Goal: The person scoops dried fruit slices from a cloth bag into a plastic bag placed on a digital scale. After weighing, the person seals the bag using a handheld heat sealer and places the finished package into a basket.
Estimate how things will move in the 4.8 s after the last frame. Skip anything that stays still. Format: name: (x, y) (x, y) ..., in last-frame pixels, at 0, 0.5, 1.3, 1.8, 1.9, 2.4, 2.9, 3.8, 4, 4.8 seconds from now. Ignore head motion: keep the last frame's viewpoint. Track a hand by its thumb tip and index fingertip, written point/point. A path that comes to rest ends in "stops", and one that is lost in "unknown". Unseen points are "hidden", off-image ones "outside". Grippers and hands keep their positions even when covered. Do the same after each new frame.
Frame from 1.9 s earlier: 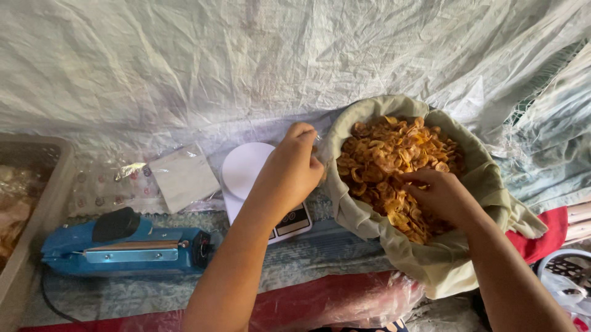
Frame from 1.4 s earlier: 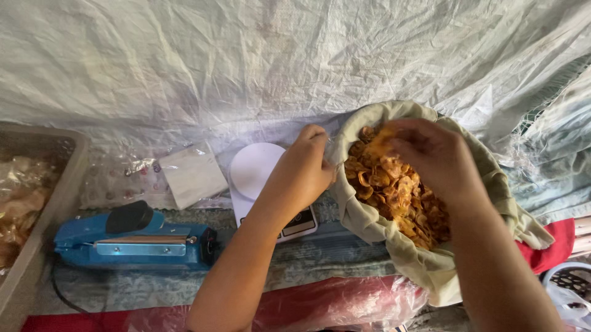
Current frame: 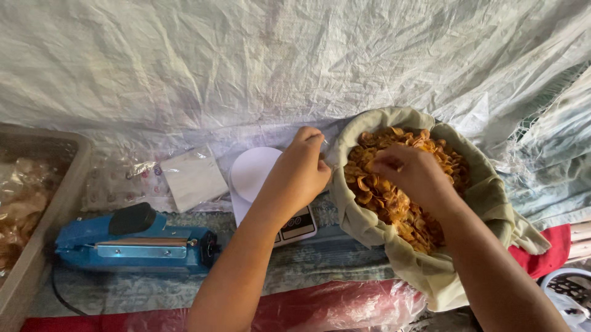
small clear plastic bag of dried fruit slices: (325, 157) (327, 160) (321, 171) (314, 167) (308, 172) (267, 167) (267, 174) (268, 174) (266, 174) (262, 175)
left hand: (321, 162)/(320, 140) (323, 161)/(322, 135) (317, 167)/(317, 136) (290, 151)/(290, 146) (284, 144)/(284, 143) (255, 171)/(261, 166) (264, 185)/(269, 183) (261, 185)/(266, 181) (261, 192)/(267, 188) (244, 185)/(252, 173)
right hand: (373, 168)/(373, 159) (382, 157)/(383, 146) (341, 149)/(328, 133) (328, 156)/(327, 156) (320, 154)/(320, 153) (300, 168)/(283, 160) (343, 159)/(334, 151) (374, 166)/(366, 160) (382, 167)/(375, 165) (275, 202)/(272, 191)

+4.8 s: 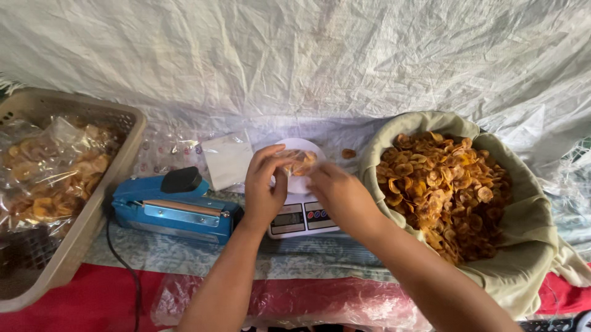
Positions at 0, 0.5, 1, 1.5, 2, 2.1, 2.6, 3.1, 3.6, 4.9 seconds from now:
small clear plastic bag of dried fruit slices: (299, 163) (299, 165) (301, 164) (300, 160) (316, 188) (314, 191) (324, 159) (323, 146) (305, 131) (302, 122)
left hand: (280, 171)/(289, 161) (276, 177)/(288, 167) (290, 182)/(298, 183) (283, 183)/(289, 172) (290, 191)/(291, 178) (295, 197)/(292, 188) (312, 146)/(302, 118) (305, 126)/(315, 130) (283, 105)/(288, 102) (275, 95)/(282, 97)
right hand: (309, 192)/(307, 180) (368, 175)/(364, 165) (409, 162)/(402, 153) (323, 193)/(312, 169) (333, 188)/(344, 187) (337, 192)/(344, 189) (353, 150)/(347, 144) (350, 121)/(357, 83) (335, 107)/(326, 104) (333, 104)/(324, 97)

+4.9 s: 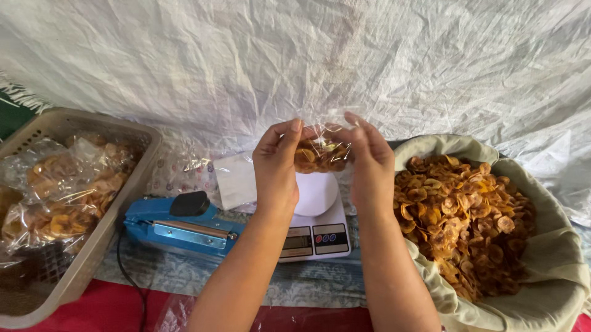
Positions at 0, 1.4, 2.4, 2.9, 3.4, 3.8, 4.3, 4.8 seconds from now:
small clear plastic bag of dried fruit slices: (321, 151) (308, 182) (293, 169) (177, 229) stops
left hand: (295, 126)/(302, 128) (285, 151)/(293, 155) (251, 203)/(249, 185) (172, 249)/(169, 232) (175, 243)/(169, 230) (175, 242)/(170, 227) (171, 239)/(162, 230) (172, 238)/(161, 228)
right hand: (353, 135)/(344, 128) (333, 148)/(321, 148) (296, 150)/(285, 145) (197, 238)/(176, 233) (203, 241)/(176, 232) (203, 242)/(182, 236) (204, 247)/(181, 242) (208, 254)/(184, 248)

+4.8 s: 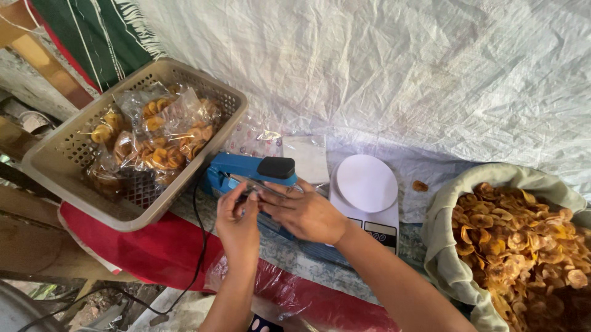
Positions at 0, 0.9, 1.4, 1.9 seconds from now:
left hand: (254, 196)/(247, 184) (255, 199)/(241, 187) (260, 203)/(241, 187) (262, 206)/(239, 187)
right hand: (281, 221)/(264, 208) (264, 198)/(247, 174) (263, 200)/(244, 177) (259, 194)/(240, 176)

